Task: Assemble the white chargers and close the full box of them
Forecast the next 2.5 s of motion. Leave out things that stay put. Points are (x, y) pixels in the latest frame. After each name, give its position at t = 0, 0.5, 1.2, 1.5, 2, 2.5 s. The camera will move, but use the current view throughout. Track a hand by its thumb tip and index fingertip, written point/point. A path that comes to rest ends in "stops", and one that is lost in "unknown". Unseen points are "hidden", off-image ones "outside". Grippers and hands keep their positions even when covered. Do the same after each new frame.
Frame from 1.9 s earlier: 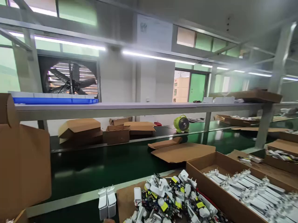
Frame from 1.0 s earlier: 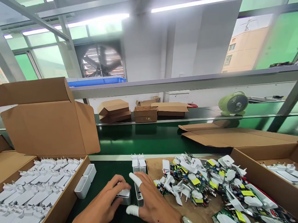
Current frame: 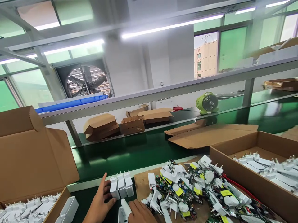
white charger shell: (122, 216) outside outside (112, 222) (116, 222) (111, 222)
circuit board with white plug cap: (141, 207) (141, 209) (138, 192) outside (130, 210) (128, 198)
left hand: (112, 191)/(104, 174) outside/(125, 204) outside/(119, 203) outside/(112, 200) outside/(113, 197) outside/(112, 197)
right hand: (126, 220)/(124, 218) (149, 189)/(142, 178) (140, 202)/(129, 184) outside (141, 221)/(127, 198) (139, 203)/(129, 186)

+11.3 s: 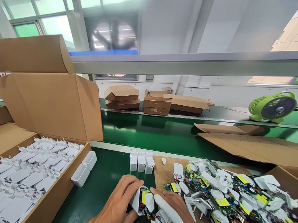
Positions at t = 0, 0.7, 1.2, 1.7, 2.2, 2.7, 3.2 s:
white charger shell: (138, 200) (137, 199) (137, 199) (136, 199) (137, 199) (140, 203) (144, 204)
circuit board with white plug cap: hidden (147, 201) (147, 200) (147, 200) (148, 201) (147, 206) (138, 192)
left hand: (135, 201)/(144, 183) (134, 203)/(143, 182) (133, 204)/(143, 182) (135, 204)/(142, 182) (137, 202)/(143, 182) (145, 213)/(146, 188) (141, 205)/(141, 181)

